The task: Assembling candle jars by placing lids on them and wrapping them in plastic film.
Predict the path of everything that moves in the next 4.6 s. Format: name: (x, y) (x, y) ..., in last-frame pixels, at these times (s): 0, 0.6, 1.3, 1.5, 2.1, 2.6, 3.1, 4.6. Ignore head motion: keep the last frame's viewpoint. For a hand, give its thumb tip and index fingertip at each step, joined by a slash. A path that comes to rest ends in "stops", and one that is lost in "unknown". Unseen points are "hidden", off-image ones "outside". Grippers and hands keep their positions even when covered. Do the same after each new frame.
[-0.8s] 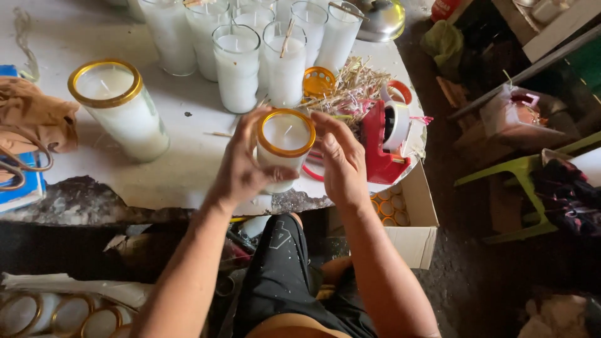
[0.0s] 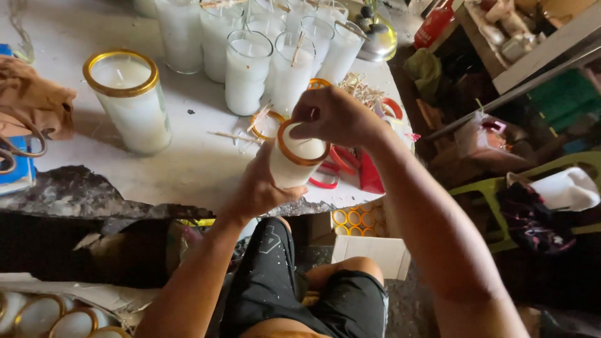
left hand: (309, 192)/(288, 142) (300, 195)/(288, 146) (305, 182)/(274, 136) (311, 178)/(276, 136) (309, 181)/(270, 135) (302, 184)/(285, 140) (315, 172)/(286, 129) (330, 167)/(294, 118)
right hand: (293, 134)/(296, 119) (290, 144)/(298, 125) (310, 149)/(317, 118) (301, 153)/(315, 119) (377, 81)/(352, 125) (294, 232)/(307, 255) (303, 264)/(310, 273) (311, 125)/(310, 127)

